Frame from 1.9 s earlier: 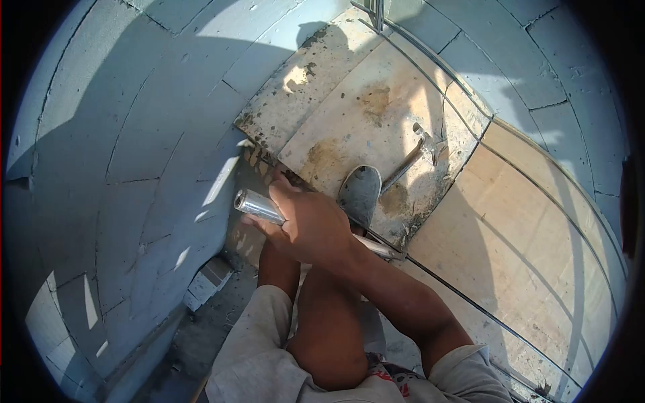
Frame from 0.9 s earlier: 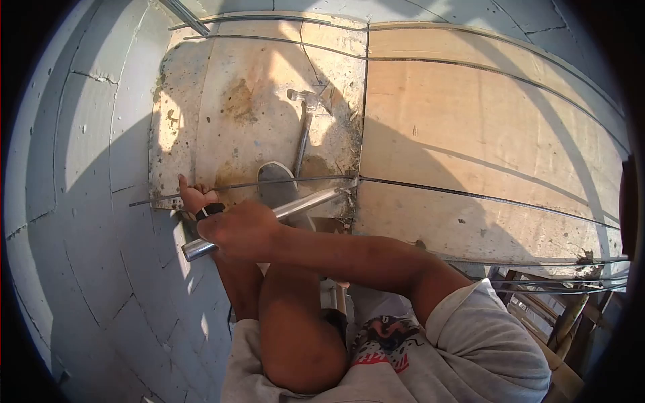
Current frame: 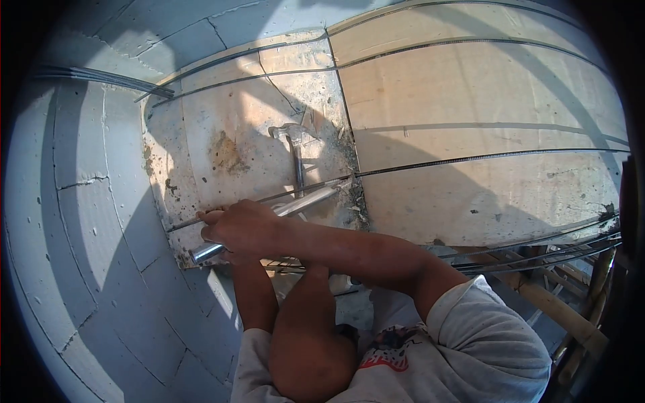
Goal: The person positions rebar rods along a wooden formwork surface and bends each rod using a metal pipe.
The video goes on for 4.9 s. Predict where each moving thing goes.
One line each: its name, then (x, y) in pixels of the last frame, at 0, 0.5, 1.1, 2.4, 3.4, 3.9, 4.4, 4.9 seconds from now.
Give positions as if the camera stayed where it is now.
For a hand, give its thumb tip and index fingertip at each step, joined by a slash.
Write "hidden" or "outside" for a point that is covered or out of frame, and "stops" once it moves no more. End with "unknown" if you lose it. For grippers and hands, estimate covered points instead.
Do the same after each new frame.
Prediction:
metal pipe rebar bender: (280, 212) (276, 187) (261, 127) (271, 73) (273, 73) (271, 71) (284, 54) (356, 98)
long steel rebar rod: (388, 169) (385, 154) (375, 114) (372, 82) (374, 92) (373, 93) (368, 83) (361, 82)
left hand: (202, 196)/(211, 196) (197, 184)/(207, 183) (185, 139)/(196, 136) (186, 124)/(180, 139) (163, 113)/(166, 119) (175, 120)/(176, 128) (176, 121)/(182, 131) (205, 130)/(188, 120)
right hand: (228, 252)/(222, 239) (225, 215)/(216, 202) (204, 154)/(206, 140) (216, 96)/(219, 88) (216, 85)/(220, 75) (215, 81)/(221, 74) (237, 51)/(259, 51) (342, 41)/(357, 57)

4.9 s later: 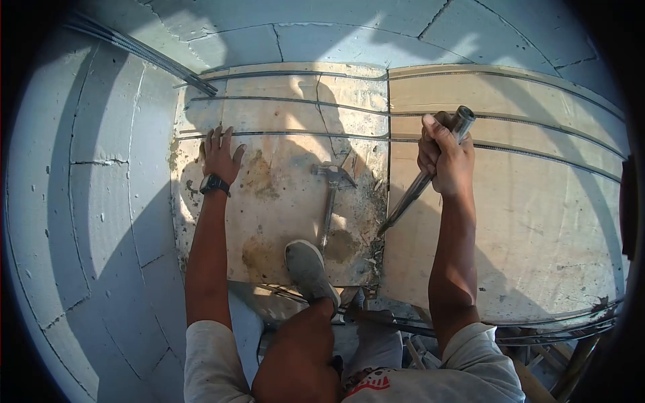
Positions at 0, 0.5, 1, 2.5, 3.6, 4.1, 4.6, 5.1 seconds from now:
metal pipe rebar bender: (421, 181) (388, 105) (391, 97) (395, 94) (318, 148) (399, 111) (435, 155) (422, 128)
long steel rebar rod: (413, 140) (416, 150) (413, 147) (385, 148) (420, 153) (414, 151) (416, 180) (414, 158)
left hand: (243, 146)/(227, 129) (250, 142)/(231, 144) (245, 133)/(229, 138) (240, 147)/(223, 152) (237, 153)/(214, 159) (224, 149)/(207, 158) (231, 154)/(217, 162) (242, 151)/(225, 152)
right hand: (425, 115)/(434, 137) (355, 59)/(380, 87) (367, 74)/(390, 95) (348, 83)/(373, 100) (254, 167)/(255, 151) (434, 75)/(448, 100) (506, 144)/(499, 161) (470, 108)/(472, 128)

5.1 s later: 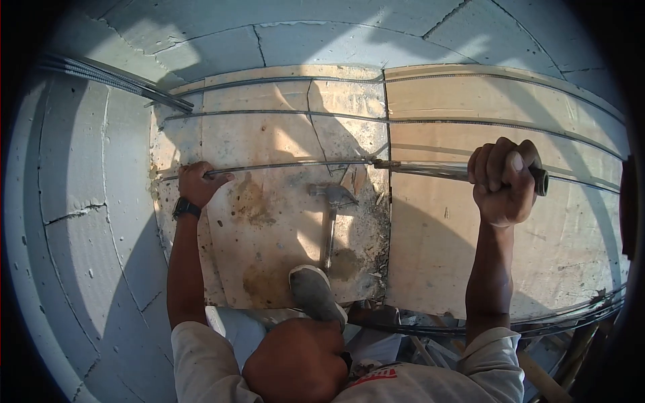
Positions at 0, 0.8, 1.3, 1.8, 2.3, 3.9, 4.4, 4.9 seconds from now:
metal pipe rebar bender: (456, 173) (462, 180) (477, 227) (448, 272) (488, 377) hidden hidden (477, 372)
long steel rebar rod: (413, 163) (417, 147) (415, 155) (418, 135) stops
long steel rebar rod: hidden hidden hidden hidden hidden (521, 282) (449, 355) (449, 322)
left hand: (228, 176)/(210, 178) (231, 156)/(214, 153) (232, 174)/(216, 170) (274, 262)/(257, 253) (321, 329)/(310, 321) (373, 329)/(365, 321) (368, 390)/(349, 388) (370, 351)/(345, 350)
right hand: (514, 158)/(510, 176) (492, 141)/(497, 170) (511, 220)/(503, 231) (457, 276)/(457, 271) (485, 382)/(480, 379) (513, 361)/(516, 358) (507, 349)/(513, 349) (497, 353)/(511, 348)

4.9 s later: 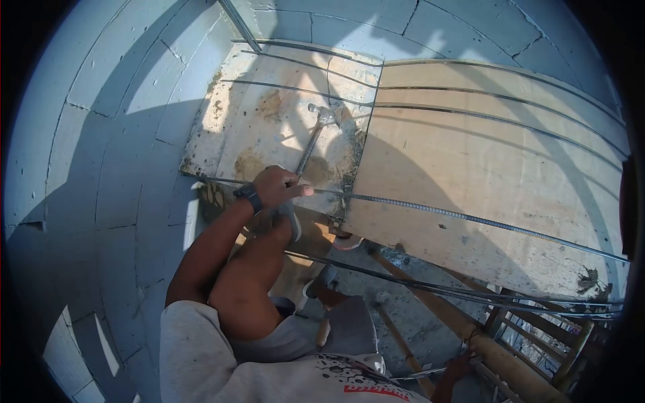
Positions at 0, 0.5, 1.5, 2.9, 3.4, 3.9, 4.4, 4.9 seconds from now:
metal pipe rebar bender: (428, 372) (428, 305) (246, 154) (203, 152) (200, 163) (212, 166) (241, 182) (275, 166)
long steel rebar rod: (388, 201) (371, 216) (341, 207) (381, 215) (434, 220) (338, 201) (361, 202) (375, 205)
left hand: (306, 189)/(286, 192) (319, 206)/(299, 208) (313, 205)/(301, 203) (229, 191)/(234, 188) (211, 183)/(220, 176) (196, 182)/(208, 168) (213, 164)/(218, 171) (221, 152)/(229, 160)
right hand: (458, 354)/(475, 347) (483, 283)/(454, 287) (247, 107)/(262, 126) (186, 140)/(204, 142) (181, 174)/(193, 156) (190, 171)/(197, 153) (221, 188)/(220, 178) (239, 168)/(239, 156)

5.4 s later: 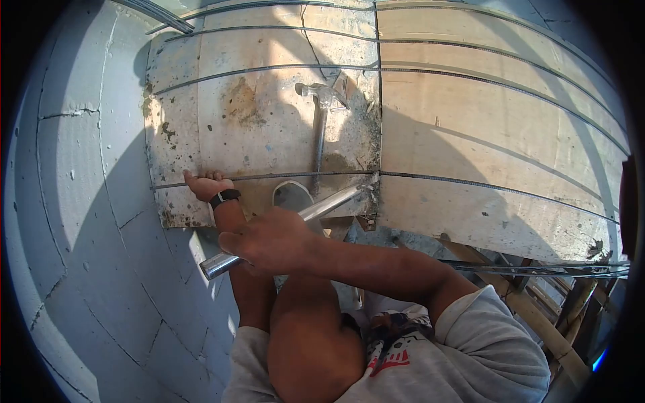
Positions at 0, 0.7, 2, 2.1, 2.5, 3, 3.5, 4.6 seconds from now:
metal pipe rebar bender: (302, 217) (317, 134) (304, 91) (310, 88) (313, 100) (300, 93) (298, 84) (325, 77)
long steel rebar rod: (405, 175) (412, 141) (409, 95) (410, 93) (410, 94) (403, 95) (408, 101) (420, 104)
left hand: (186, 173)/(200, 179) (193, 122)/(206, 135) (208, 80)/(218, 82) (216, 78)/(224, 87) (252, 83)/(245, 76) (243, 104)/(237, 98) (239, 108)/(233, 100) (237, 121)/(233, 114)
right hand: (248, 254)/(239, 240) (248, 153)/(251, 132) (245, 114)/(244, 98) (249, 111)/(250, 96) (254, 123)/(256, 111) (253, 117)/(254, 103) (251, 101)/(247, 85) (255, 93)/(256, 79)

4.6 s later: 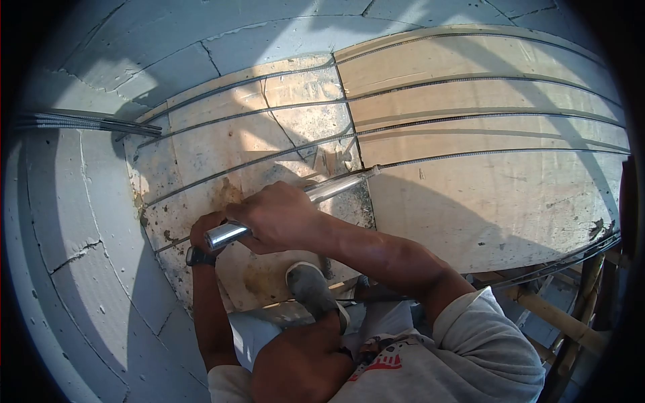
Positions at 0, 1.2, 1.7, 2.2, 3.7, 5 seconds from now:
metal pipe rebar bender: (306, 198) (364, 196) (416, 197) (455, 215) (440, 214) (447, 281)
long steel rebar rod: (401, 163) (371, 176) (385, 174) (394, 177) (388, 154) (389, 161)
left hand: (234, 227)/(228, 219) (231, 236)/(217, 241) (228, 228)/(213, 238) (221, 214)/(206, 230) (234, 202)/(221, 200) (230, 207)/(218, 204)
right hand: (247, 234)/(243, 218) (362, 192)/(383, 191) (481, 190)/(467, 193) (505, 223)/(495, 224) (460, 187)/(463, 204) (482, 279)/(476, 280)

